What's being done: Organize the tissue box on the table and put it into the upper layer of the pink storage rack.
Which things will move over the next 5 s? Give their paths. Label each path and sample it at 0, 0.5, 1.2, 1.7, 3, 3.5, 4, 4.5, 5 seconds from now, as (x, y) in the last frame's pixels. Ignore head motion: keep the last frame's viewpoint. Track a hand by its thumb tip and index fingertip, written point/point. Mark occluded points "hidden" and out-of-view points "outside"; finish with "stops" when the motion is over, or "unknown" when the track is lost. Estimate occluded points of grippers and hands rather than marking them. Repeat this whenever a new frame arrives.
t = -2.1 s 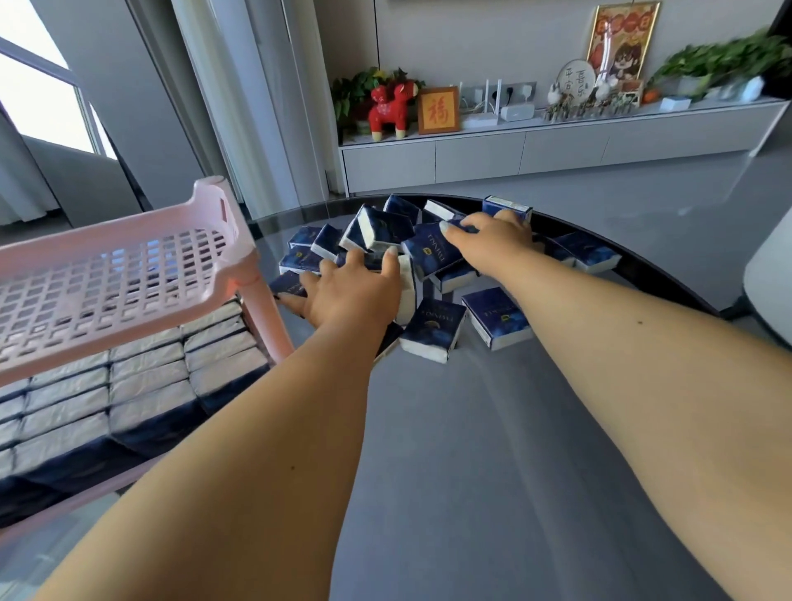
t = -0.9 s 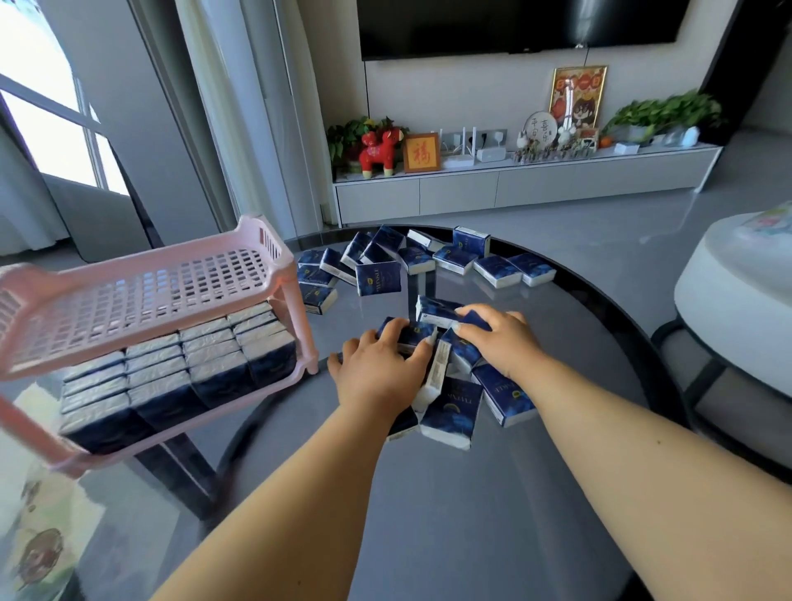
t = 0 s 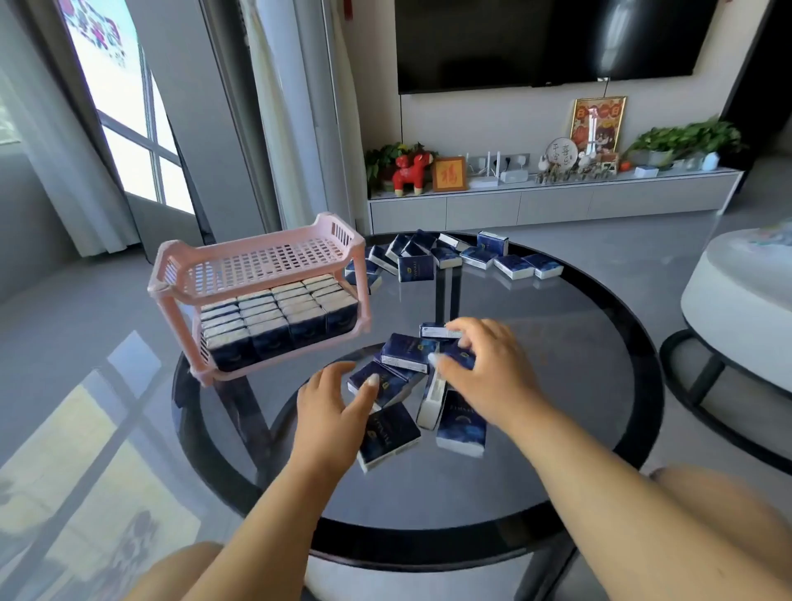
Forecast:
blue tissue pack: (387, 435) (365, 406) (354, 406) (351, 397) (358, 392) (360, 392) (322, 287) (278, 196) (301, 205)
blue tissue pack: (433, 399) (432, 379) (390, 415) (369, 418) (375, 400) (375, 401) (335, 298) (285, 206) (305, 215)
blue tissue pack: (462, 425) (462, 425) (462, 425) (453, 412) (382, 435) (378, 437) (340, 326) (295, 225) (309, 236)
left hand: (372, 375)/(355, 363) (372, 423)/(351, 401) (371, 415)/(368, 413) (371, 430)/(348, 393) (387, 442)/(362, 387) (391, 445)/(360, 390) (350, 338)/(323, 305) (302, 232)/(275, 210) (314, 249)/(297, 227)
right hand: (434, 350)/(446, 323) (439, 392)/(431, 380) (387, 426)/(375, 390) (429, 431)/(468, 395) (390, 433)/(396, 390) (392, 394)/(370, 378) (374, 283)/(343, 278) (370, 226)/(363, 245) (367, 238)/(355, 259)

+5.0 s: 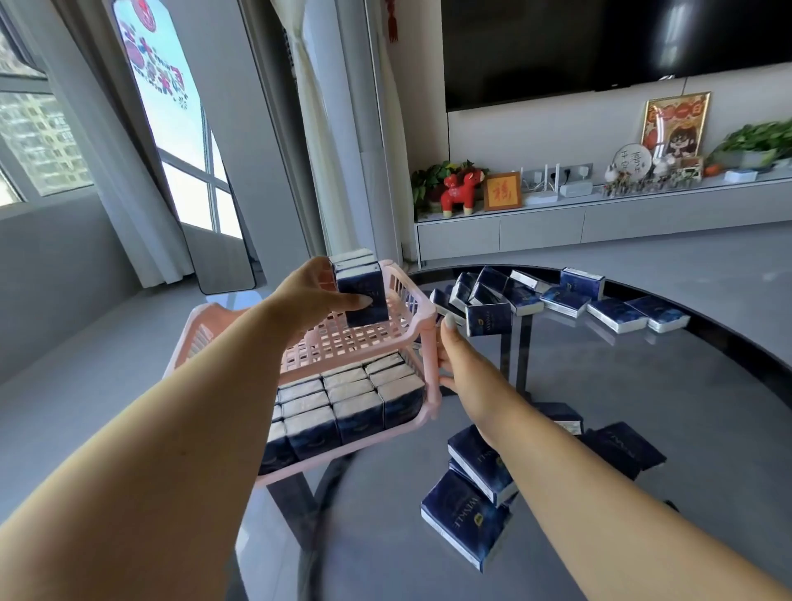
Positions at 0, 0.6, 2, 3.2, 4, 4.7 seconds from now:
blue tissue pack: (363, 295) (362, 293) (361, 278) stops
blue tissue pack: (480, 461) (480, 461) (460, 503) (450, 533) (513, 555) (525, 564)
blue tissue pack: hidden hidden (535, 490) (594, 556) outside outside
blue tissue pack: (465, 517) (465, 517) (465, 517) (465, 517) (465, 517) (436, 565)
left hand: (369, 313)/(348, 282) (378, 309)/(347, 267) (482, 556)/(419, 474) (450, 589)/(433, 555) outside/(516, 582) outside/(421, 518)
right hand: (446, 311)/(420, 323) (442, 314)/(421, 324) (515, 491)/(525, 440) (641, 590)/(626, 526) outside/(553, 521) outside/(533, 572)

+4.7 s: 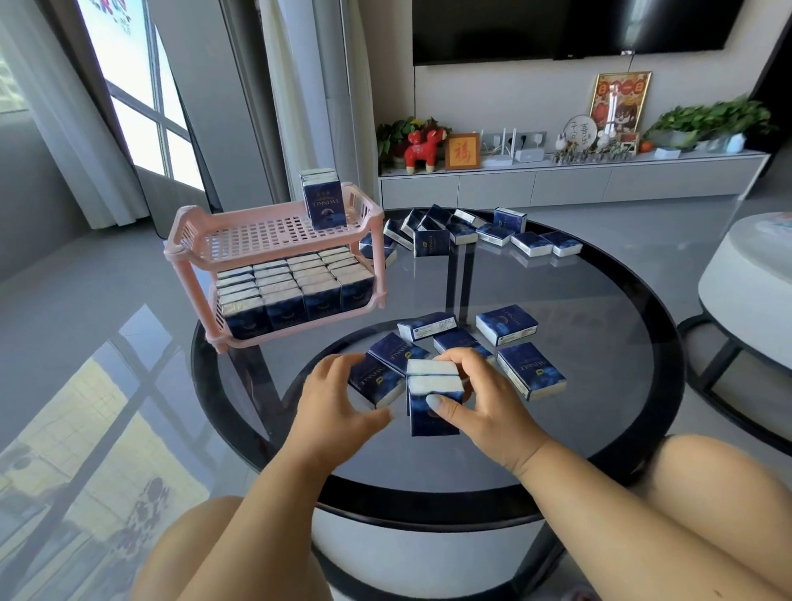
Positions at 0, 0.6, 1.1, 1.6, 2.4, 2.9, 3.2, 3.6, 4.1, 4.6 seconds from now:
blue tissue pack: (432, 368) (421, 376) (419, 373) (409, 374) (295, 174) (317, 175) (325, 182) stops
blue tissue pack: (436, 404) (426, 409) (428, 408) (419, 400) (312, 196) (329, 195) (335, 204) (337, 206) (335, 197) (335, 197)
blue tissue pack: (375, 380) (391, 367) (399, 364) (400, 361) (284, 160) (312, 164) (321, 171) (326, 182) stops
left hand: (394, 402)/(366, 351) (373, 355)/(390, 371) (426, 424)/(402, 359) (431, 416)/(408, 363) (320, 213)/(285, 181) (332, 211)/(308, 182) (338, 219)/(314, 190) (340, 223)/(307, 191) (337, 214)/(296, 176) (397, 249)/(383, 237)
right hand: (427, 394)/(433, 362) (417, 404)/(419, 359) (434, 383)/(423, 353) (431, 396)/(402, 365) (441, 372)/(426, 376) (430, 362)/(436, 378) (429, 363)/(437, 384) (433, 370)/(437, 381) (440, 370)/(438, 388) (459, 348)/(466, 380)

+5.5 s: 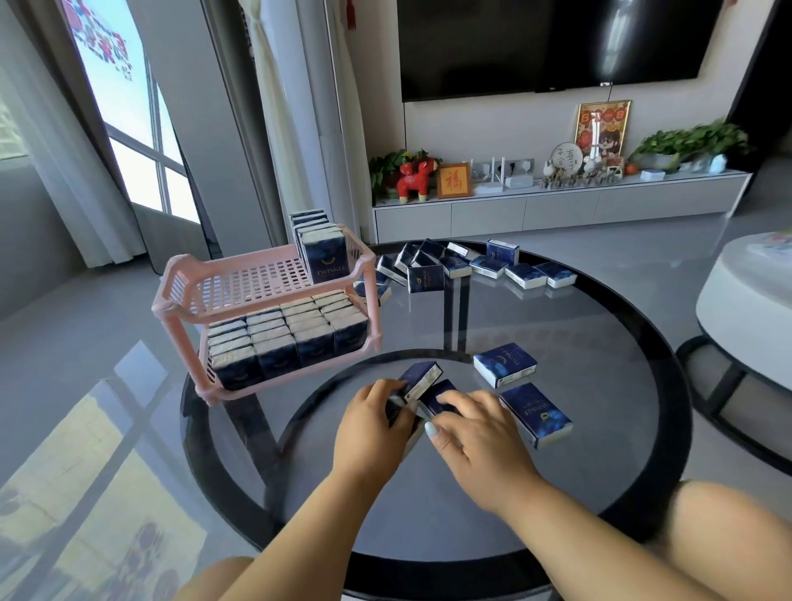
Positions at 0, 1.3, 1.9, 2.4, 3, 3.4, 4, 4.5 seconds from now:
blue tissue pack: (420, 379) (326, 270) (332, 253) (336, 258) stops
left hand: (411, 399)/(406, 385) (326, 277)/(313, 264) (326, 260)/(320, 230) (320, 247)/(317, 239) (304, 194)/(302, 194) (314, 190)/(314, 204) (305, 169)/(308, 179) (385, 285)/(380, 280)
right hand: (434, 421)/(433, 436) (370, 264)/(364, 256) (366, 288)/(357, 264) (365, 289)/(357, 264) (362, 285)/(356, 261) (357, 263)/(355, 263) (362, 249)/(360, 244) (413, 368)/(410, 364)

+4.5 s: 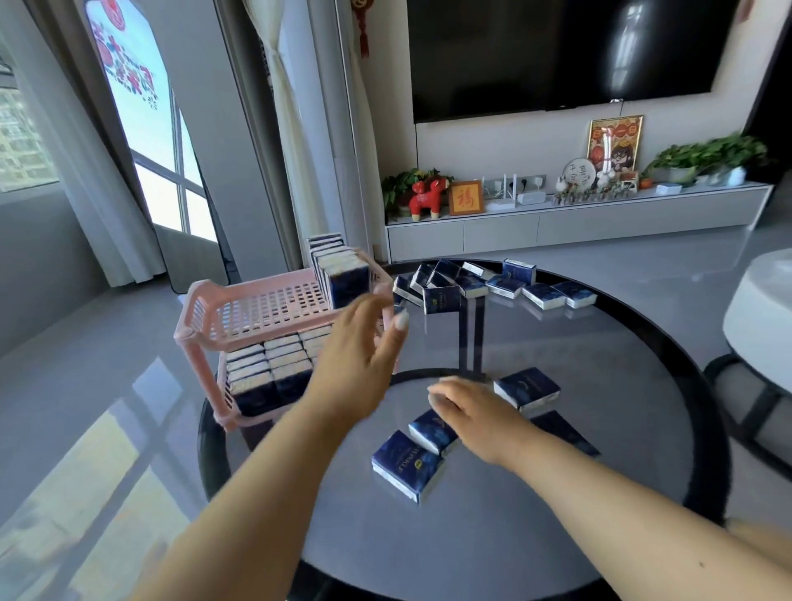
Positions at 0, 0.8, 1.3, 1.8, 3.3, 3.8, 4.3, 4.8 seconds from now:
blue tissue pack: (526, 389) (526, 389) (526, 389) (526, 389) (451, 417) (432, 444) (414, 454) (340, 375)
blue tissue pack: (407, 465) (387, 454) (398, 447) (397, 452) (373, 411) (390, 412) (392, 412) (314, 336)
blue tissue pack: (433, 430) (455, 449) (460, 425) (429, 438) (392, 436) (407, 427) (403, 426) (325, 348)
left hand: (404, 313)/(398, 307) (415, 454)/(394, 434) (363, 417)/(411, 433) (436, 455)/(421, 441) (389, 445)/(371, 415) (418, 470)/(393, 408) (423, 465)/(395, 410) (350, 392)/(323, 349)
right hand: (431, 394)/(428, 389) (444, 458)/(455, 412) (474, 436)/(472, 406) (457, 454)/(435, 418) (445, 406)/(455, 410) (431, 442)/(431, 409) (430, 435)/(410, 416) (425, 373)/(398, 374)

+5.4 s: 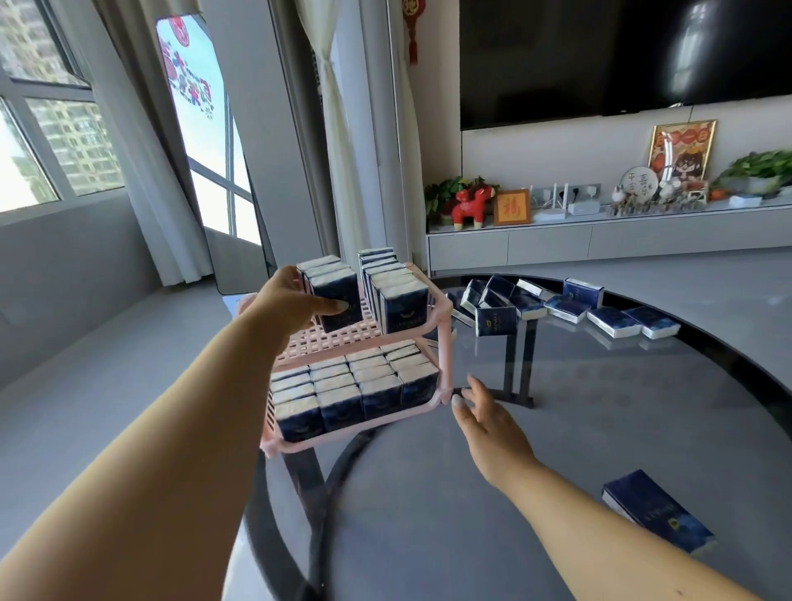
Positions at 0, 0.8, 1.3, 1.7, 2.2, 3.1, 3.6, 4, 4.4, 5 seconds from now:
blue tissue pack: (657, 513) (657, 513) (657, 513) (657, 513) (657, 513) (566, 423) (560, 407) stops
blue tissue pack: (318, 265) (342, 261) (341, 261) (342, 261) (342, 261) (342, 261) (342, 261) (342, 261) (342, 261) hidden
blue tissue pack: (327, 273) (345, 268) (345, 268) (345, 268) (345, 268) (345, 268) (345, 268) (345, 268) (345, 268) hidden
blue tissue pack: (495, 321) (495, 321) (495, 321) (495, 321) (495, 321) (495, 321) (495, 321) (495, 321) (495, 321) (514, 322)
left hand: (344, 310)/(325, 280) (358, 301)/(347, 280) (361, 300)/(342, 281) (343, 270)/(303, 247) (443, 318)/(432, 309) (574, 413)/(570, 423) (550, 345)/(527, 333) (483, 291)/(448, 291) (461, 279)/(439, 290) (502, 293)/(478, 304)
right hand: (453, 393)/(464, 371) (440, 402)/(451, 366) (439, 404)/(449, 370) (443, 401)/(451, 379) (511, 411)/(525, 422) (581, 381)/(563, 393) (618, 318)/(611, 337) (621, 283)/(638, 281) (578, 274)/(585, 287) (535, 300)/(534, 290)

